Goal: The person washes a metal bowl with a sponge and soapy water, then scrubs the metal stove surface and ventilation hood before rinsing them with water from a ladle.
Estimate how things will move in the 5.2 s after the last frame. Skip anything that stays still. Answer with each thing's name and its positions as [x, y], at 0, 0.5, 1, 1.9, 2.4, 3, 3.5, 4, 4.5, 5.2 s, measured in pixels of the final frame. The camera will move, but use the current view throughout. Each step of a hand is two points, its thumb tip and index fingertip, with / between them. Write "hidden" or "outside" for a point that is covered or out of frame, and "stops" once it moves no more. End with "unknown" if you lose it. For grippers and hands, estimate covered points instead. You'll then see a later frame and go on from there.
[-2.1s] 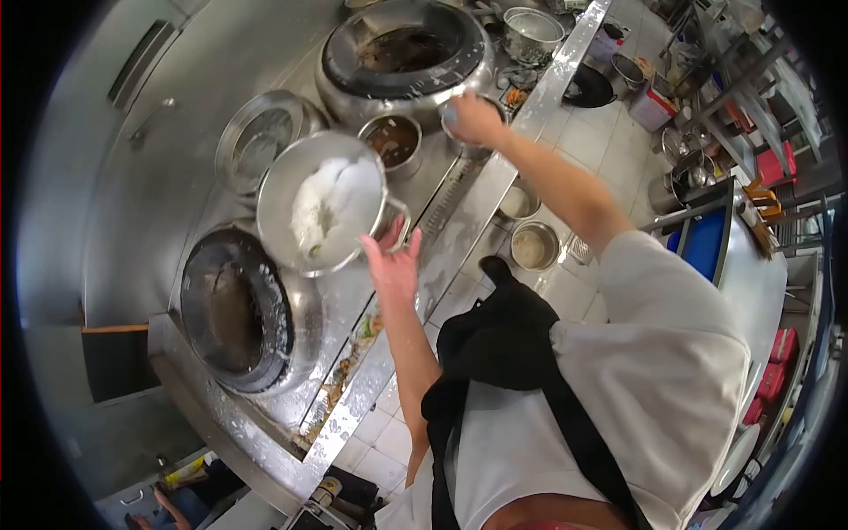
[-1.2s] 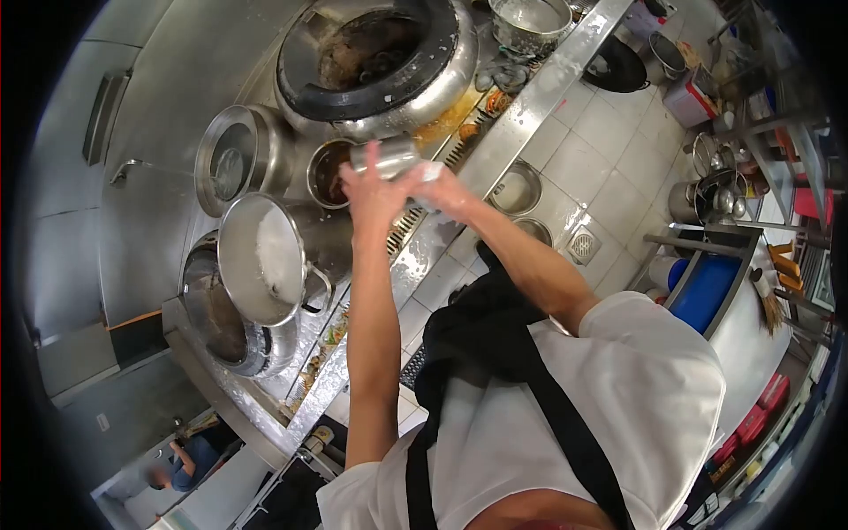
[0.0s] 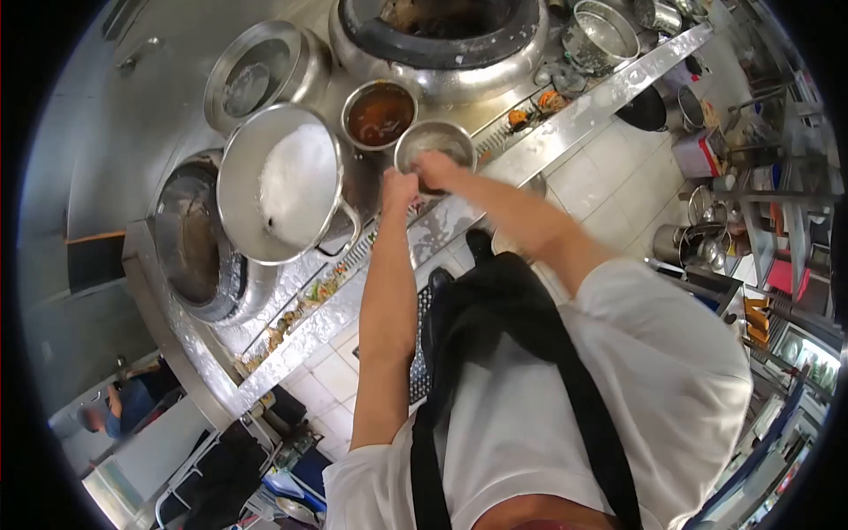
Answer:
small deep steel bowl: [435, 156] [438, 160] [434, 158] [448, 156] [448, 170] [436, 148] [456, 151] [489, 138] [465, 135] hidden
blue-green scouring sponge: [419, 158] [352, 114] [269, 207] [502, 165] [495, 132] [233, 189] [442, 120] [499, 128] [550, 139] [253, 184]
left hand: [406, 176]/[402, 176] [423, 177]/[412, 178] [473, 179]/[464, 171] [405, 179]/[413, 155] [442, 169]/[441, 163] [454, 185]/[450, 164] [423, 156]/[413, 132] [466, 122]/[472, 98] [432, 140]/[432, 111] [438, 221]/[431, 209]
right hand: [417, 174]/[419, 171] [368, 118]/[359, 105] [281, 219]/[270, 210] [495, 157]/[496, 147] [485, 116]/[483, 117] [240, 204]/[228, 184] [440, 130]/[429, 116] [450, 142]/[449, 129] [528, 151]/[536, 135] [253, 200]/[239, 163]

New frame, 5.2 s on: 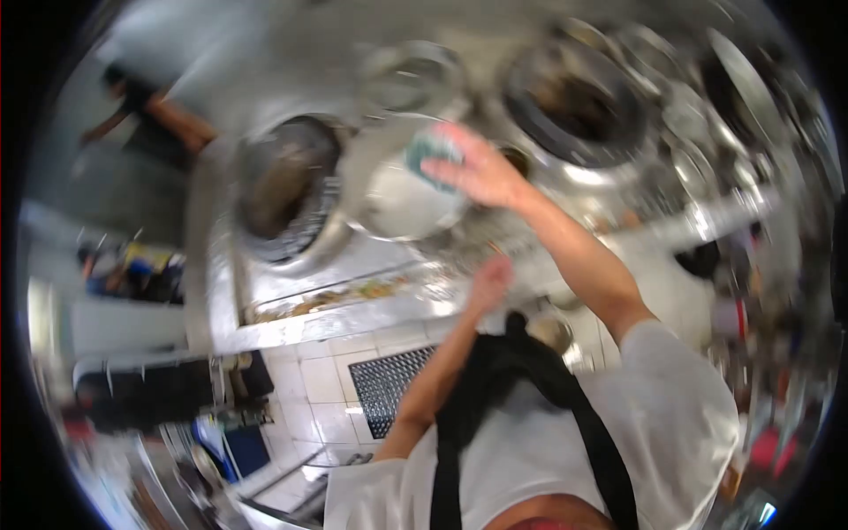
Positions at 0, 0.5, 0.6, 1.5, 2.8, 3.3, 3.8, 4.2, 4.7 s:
blue-green scouring sponge: [432, 159] [414, 192] [393, 179] [412, 204] [426, 189] [312, 271] [326, 306] [361, 285] [351, 288]
left hand: [511, 275]/[508, 264] [490, 282]/[486, 270] [500, 276]/[496, 265] [369, 367]/[363, 361] [341, 473]/[340, 474] [236, 410]/[235, 406] unknown
right hand: [429, 169]/[427, 138] [421, 199]/[422, 199] [405, 192]/[392, 171] [425, 214]/[414, 198] [420, 177]/[424, 180] [313, 281]/[314, 259] [331, 319]/[332, 303] [368, 293]/[369, 277] [357, 300]/[351, 284]

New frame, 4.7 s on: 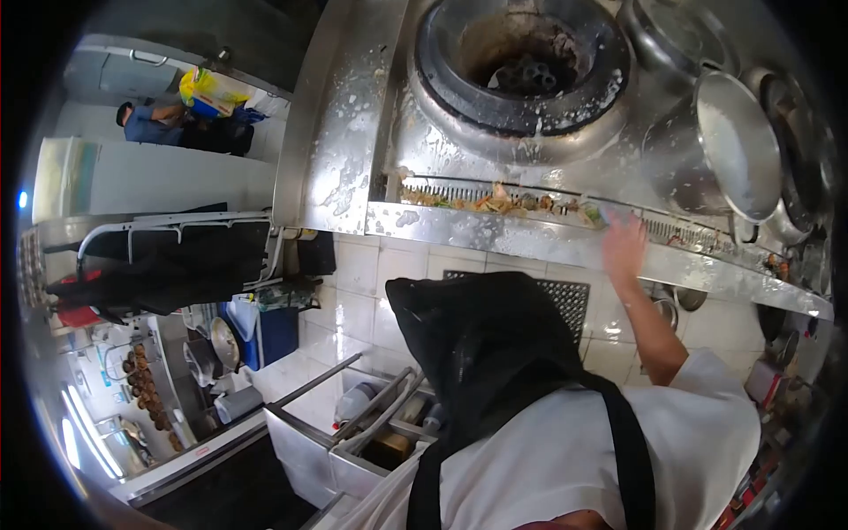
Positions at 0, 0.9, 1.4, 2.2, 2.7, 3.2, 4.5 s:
blue-green scouring sponge: [610, 215] [621, 216] [618, 220] [718, 155] hidden hidden hidden
right hand: [612, 232]/[613, 210] [612, 229]/[621, 208] [613, 231]/[623, 219] [708, 157]/[724, 160] unknown

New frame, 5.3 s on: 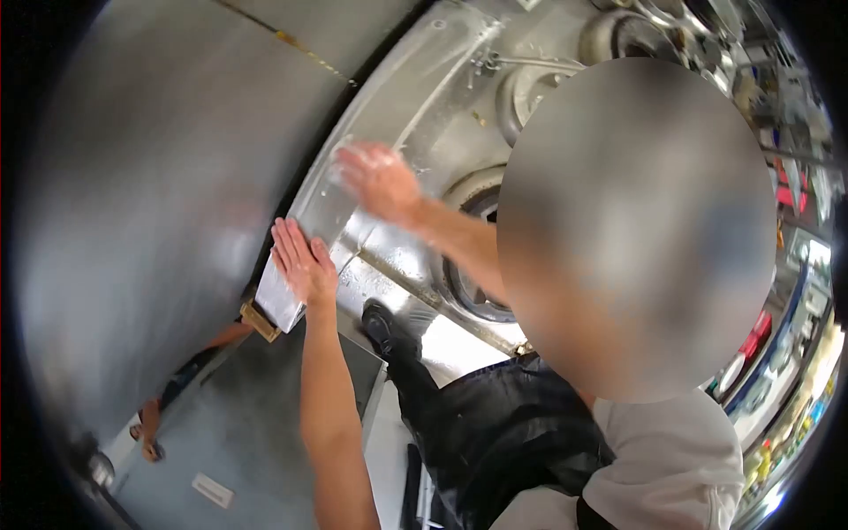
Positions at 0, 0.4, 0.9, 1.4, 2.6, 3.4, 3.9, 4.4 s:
blue-green scouring sponge: [348, 163] [424, 53] [283, 285] [670, 214] [463, 103] [391, 189] [392, 202] [374, 204]
left hand: [317, 234]/[292, 216] [321, 248]/[290, 232] [308, 342]/[286, 328] [420, 131]/[405, 100] [408, 122]/[392, 96] stops
right hand: [370, 158]/[354, 135] [411, 77]/[405, 53] [300, 286]/[288, 282] [668, 205]/[668, 207] [456, 101]/[458, 97] [410, 167]/[401, 167] [410, 174]/[402, 176] [399, 184]/[379, 194]

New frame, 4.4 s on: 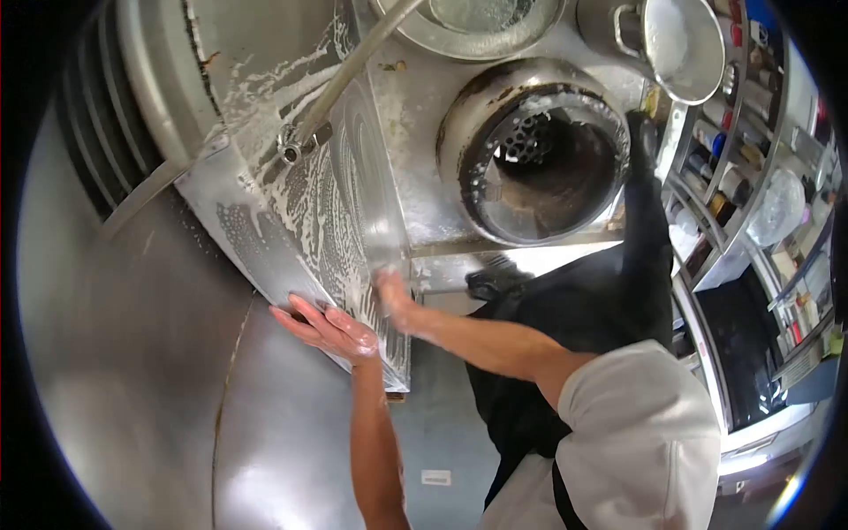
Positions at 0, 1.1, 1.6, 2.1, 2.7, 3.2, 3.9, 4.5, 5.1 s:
blue-green scouring sponge: [380, 288] [331, 178] [391, 299] [326, 166] [340, 142] [366, 24] [647, 45] [384, 318] [396, 347]
left hand: [327, 312]/[290, 296] [325, 312]/[293, 298] [325, 315]/[294, 300] [379, 340]/[334, 350] [381, 342]/[334, 353] [380, 341]/[332, 354] [387, 328]/[332, 348] [371, 342]/[329, 350] [377, 370]/[351, 365]
right hand: [381, 256]/[377, 261] [327, 211]/[322, 179] [380, 280]/[386, 262] [315, 201]/[359, 124] [320, 156]/[330, 104] [402, 48]/[350, 38] [645, 56]/[639, 48] [395, 329]/[390, 293] [401, 349]/[404, 329]

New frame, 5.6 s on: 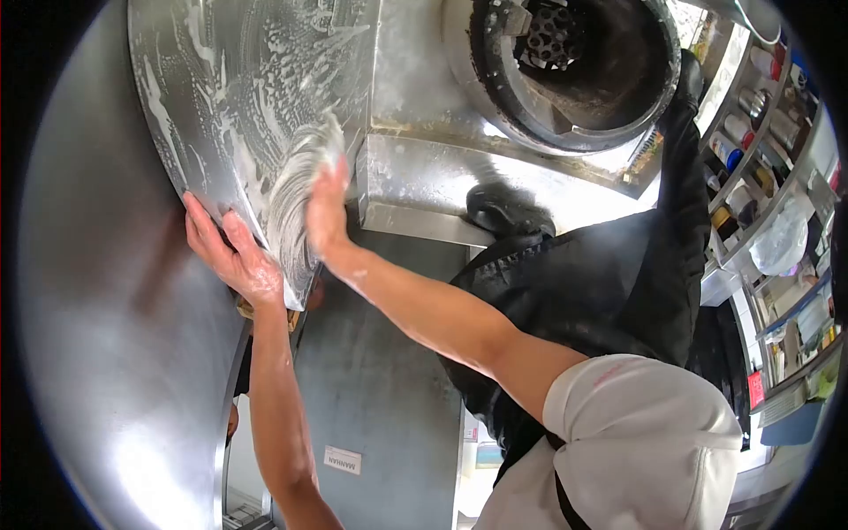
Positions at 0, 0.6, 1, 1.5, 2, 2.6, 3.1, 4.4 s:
blue-green scouring sponge: [327, 156] [365, 117] [357, 148] [323, 174] [359, 119] [362, 2] outside hidden
left hand: [226, 216]/[189, 195] [262, 213]/[195, 201] [268, 212]/[198, 204] [269, 211]/[199, 206] [270, 211]/[199, 207] [265, 215]/[197, 210] [245, 111]/[159, 114] unknown
right hand: [319, 168]/[331, 154] [362, 99]/[364, 99] [348, 147]/[358, 138] [311, 148]/[333, 122] [344, 117]/[350, 108] outside outside unknown

